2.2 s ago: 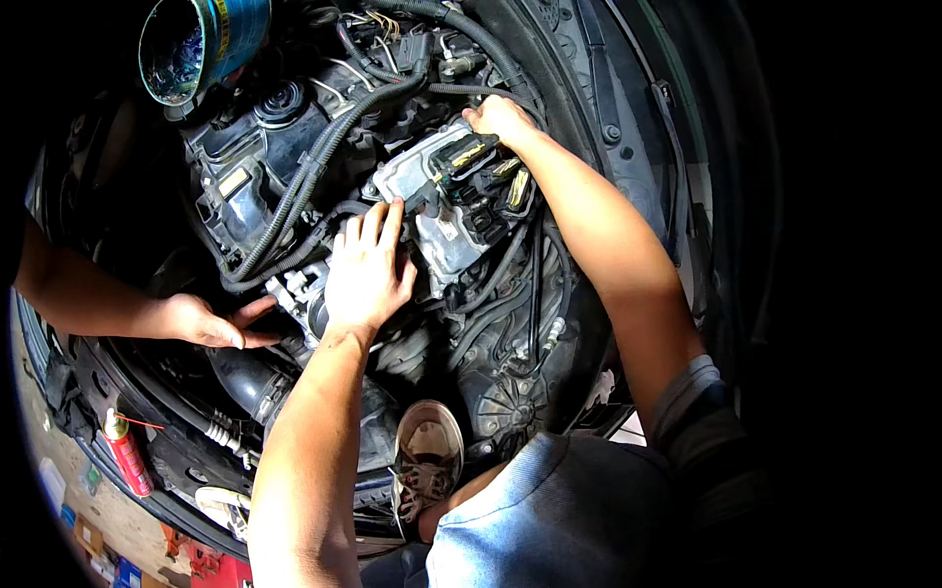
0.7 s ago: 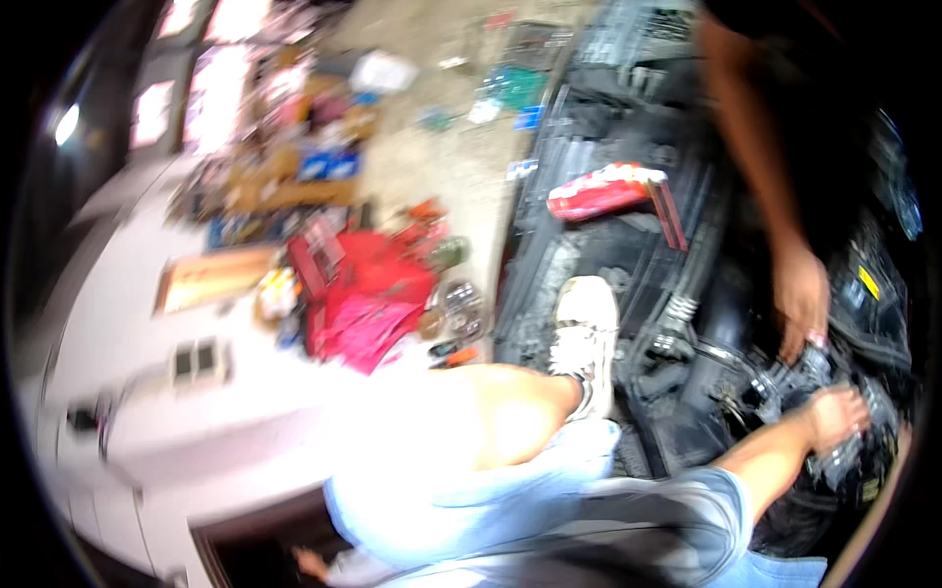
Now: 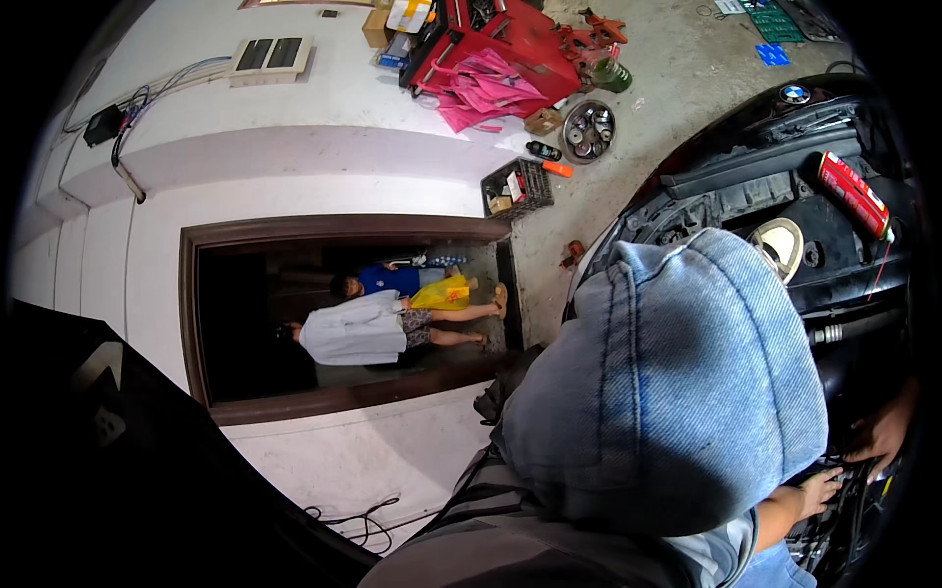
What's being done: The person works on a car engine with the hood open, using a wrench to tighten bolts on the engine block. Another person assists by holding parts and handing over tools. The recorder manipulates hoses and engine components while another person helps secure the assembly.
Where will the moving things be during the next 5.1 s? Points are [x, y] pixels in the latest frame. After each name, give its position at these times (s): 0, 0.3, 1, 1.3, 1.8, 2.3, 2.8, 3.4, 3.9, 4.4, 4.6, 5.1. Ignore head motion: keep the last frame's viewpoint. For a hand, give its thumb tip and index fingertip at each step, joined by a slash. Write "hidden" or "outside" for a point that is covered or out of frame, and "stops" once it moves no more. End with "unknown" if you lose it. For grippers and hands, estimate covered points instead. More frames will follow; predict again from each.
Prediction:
left hand: [854, 486]/[872, 472] [850, 499]/[867, 487] [840, 510]/[855, 502] [836, 520]/[850, 515] [795, 526]/[809, 526] [798, 470]/[822, 477] [790, 481]/[820, 486] [796, 483]/[819, 489] [795, 481]/[819, 488] [795, 471]/[825, 481] stops
right hand: [823, 486]/[840, 469] [823, 489]/[842, 468] [818, 486]/[837, 470] [819, 495]/[840, 472] [791, 581]/outside [800, 566]/[790, 569] [799, 575]/[785, 583] [800, 575]/[787, 580] [797, 576]/[786, 580] outside outside [588, 561]/[584, 562]

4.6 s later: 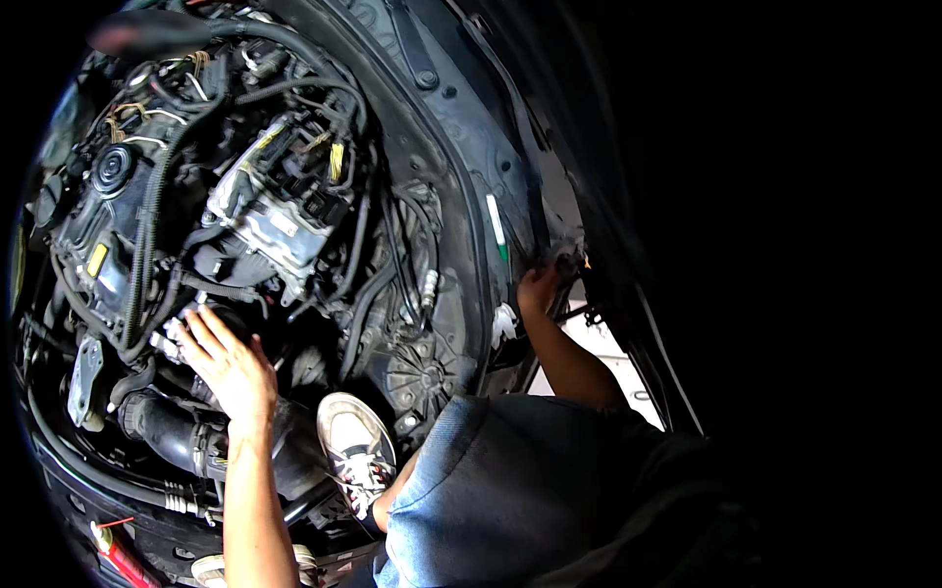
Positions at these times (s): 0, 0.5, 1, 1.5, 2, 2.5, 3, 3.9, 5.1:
black-handled socket driver: hidden hidden hidden hidden [468, 358] [414, 364] [414, 360] [374, 294] [344, 262]
small metal ratchet: hidden hidden hidden hidden [530, 373] [513, 397] [526, 279] hidden hidden
left hand: [242, 339]/[195, 309] [241, 333]/[196, 305] [264, 326]/[223, 295] [384, 341]/[344, 294] [338, 298]/[375, 299] [338, 326]/[349, 325] [357, 314]/[376, 314] [317, 274]/[339, 264] [326, 238]/[347, 245]
right hand: [531, 264]/[540, 255] [518, 292]/[521, 289] [548, 307]/[558, 301] [563, 310]/[568, 295] [507, 374]/[510, 331] [516, 402]/[499, 373] [531, 284]/[533, 268] [380, 320]/[374, 294] [329, 292]/[349, 259]

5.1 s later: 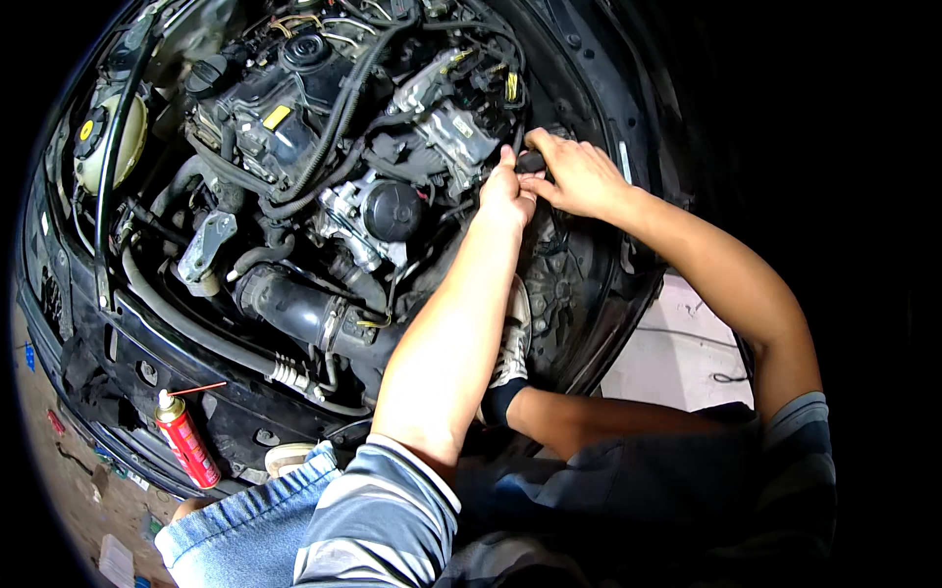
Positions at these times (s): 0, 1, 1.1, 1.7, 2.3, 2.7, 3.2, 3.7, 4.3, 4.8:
black-handled socket driver: [527, 162] [548, 173] [550, 174] [539, 177] [540, 164] [539, 159] [538, 169] [540, 168] [535, 172] [529, 173]
left hand: [504, 146]/[522, 155] [521, 156]/[537, 163] [517, 156]/[534, 163] [513, 160]/[535, 161] [516, 158]/[523, 160] [518, 151]/[530, 164] [521, 161]/[532, 161] [519, 155]/[532, 160] [511, 164]/[523, 169] [515, 164]/[526, 169]
right hand: [525, 173]/[542, 153] [549, 163]/[569, 177] [546, 162]/[565, 178] [548, 162]/[559, 176] [540, 163]/[560, 175] [541, 171]/[562, 157] [543, 179]/[556, 162] [544, 159]/[561, 170] [534, 163]/[552, 170] [535, 181]/[548, 170]

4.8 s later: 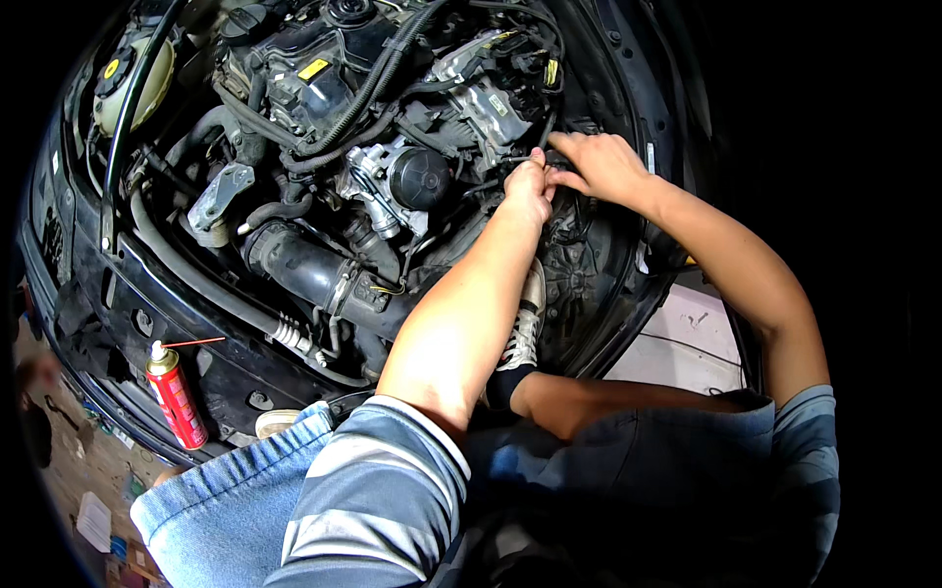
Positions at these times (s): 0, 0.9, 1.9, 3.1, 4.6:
black-handled socket driver: [553, 159] [546, 161] [527, 158] [477, 51] [501, 45]
left hand: [540, 149]/[550, 155] [509, 156]/[524, 149] [502, 151]/[517, 146] [454, 64]/[470, 57] [477, 38]/[494, 37]
right hand: [559, 166]/[573, 158] [547, 154]/[577, 173] [548, 168]/[553, 163] [507, 67]/[486, 53] [500, 28]/[531, 45]

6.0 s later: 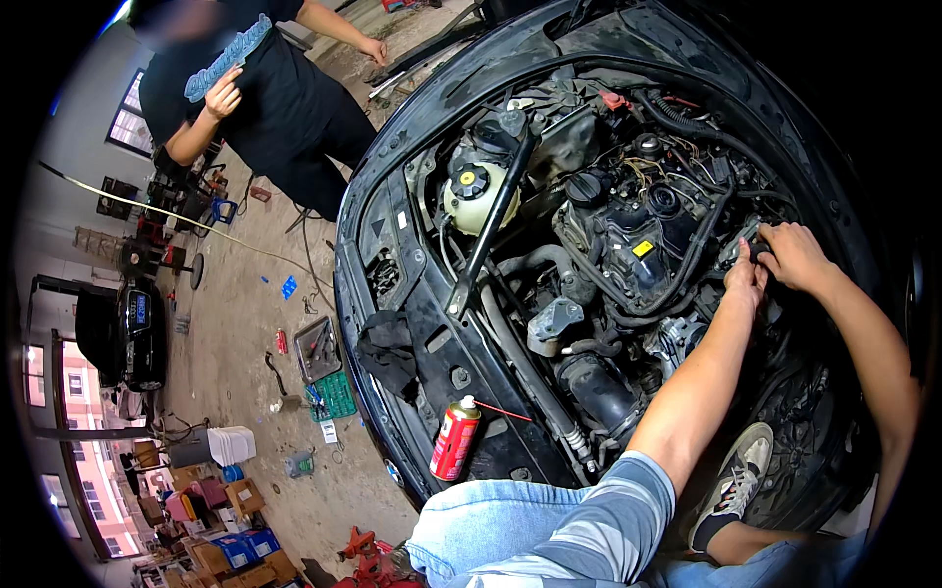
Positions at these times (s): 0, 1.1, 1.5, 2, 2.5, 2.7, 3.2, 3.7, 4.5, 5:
black-handled socket driver: [758, 247] [761, 249] [754, 245] [757, 243] [751, 237] [766, 244] [760, 226] [765, 235] [768, 235] [760, 240]
left hand: [739, 233]/[749, 240] [744, 239]/[751, 244] [748, 237]/[756, 242] [747, 247]/[757, 248] [777, 318]/[775, 308] [782, 365]/[778, 358] [754, 388]/[750, 383] [678, 341]/[662, 331] [733, 440]/[734, 416] [723, 405]/[700, 395]
right hand: [755, 244]/[773, 241] [755, 239]/[770, 241] [760, 238]/[771, 235] [762, 252]/[769, 240] [754, 243]/[764, 230] [760, 231]/[778, 242] [751, 218]/[770, 217] [756, 224]/[777, 225] [755, 223]/[774, 231] [751, 233]/[776, 241]

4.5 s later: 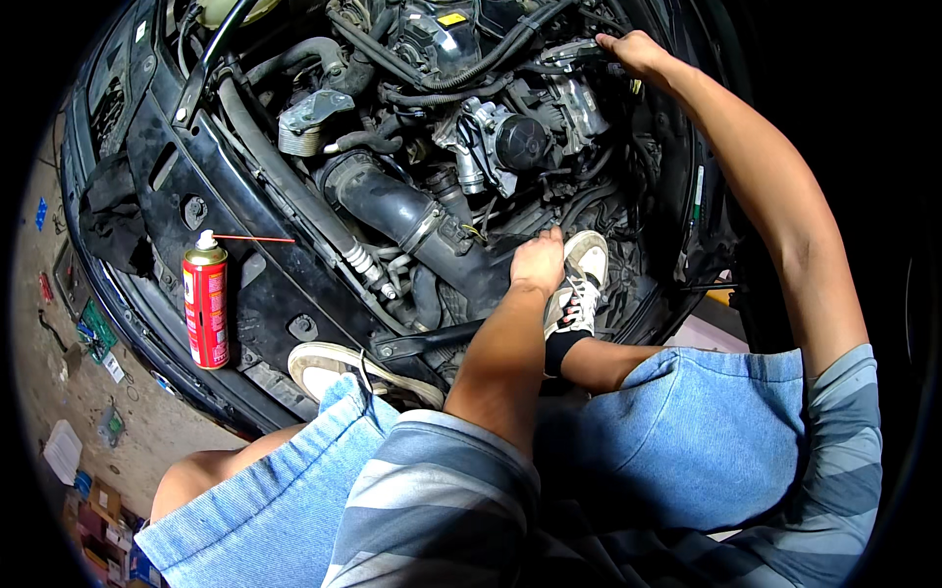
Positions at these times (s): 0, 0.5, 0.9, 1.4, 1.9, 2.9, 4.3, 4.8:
black-handled socket driver: [602, 51] [592, 52] [594, 48] [581, 54] [583, 56] [561, 42] [556, 43] [561, 48]
left hand: [550, 252]/[545, 227] [533, 212]/[501, 203] [545, 220]/[543, 223] [540, 221]/[535, 221] [536, 226]/[531, 224] [305, 193]/[257, 193] [305, 201]/[262, 194] [304, 200]/[263, 193]
right hand: [591, 35]/[608, 52] [584, 42]/[610, 59] [583, 37]/[600, 51] [577, 45]/[594, 56] [577, 53]/[590, 61] [564, 52]/[576, 58] [573, 40]/[572, 32] [579, 46]/[580, 38]

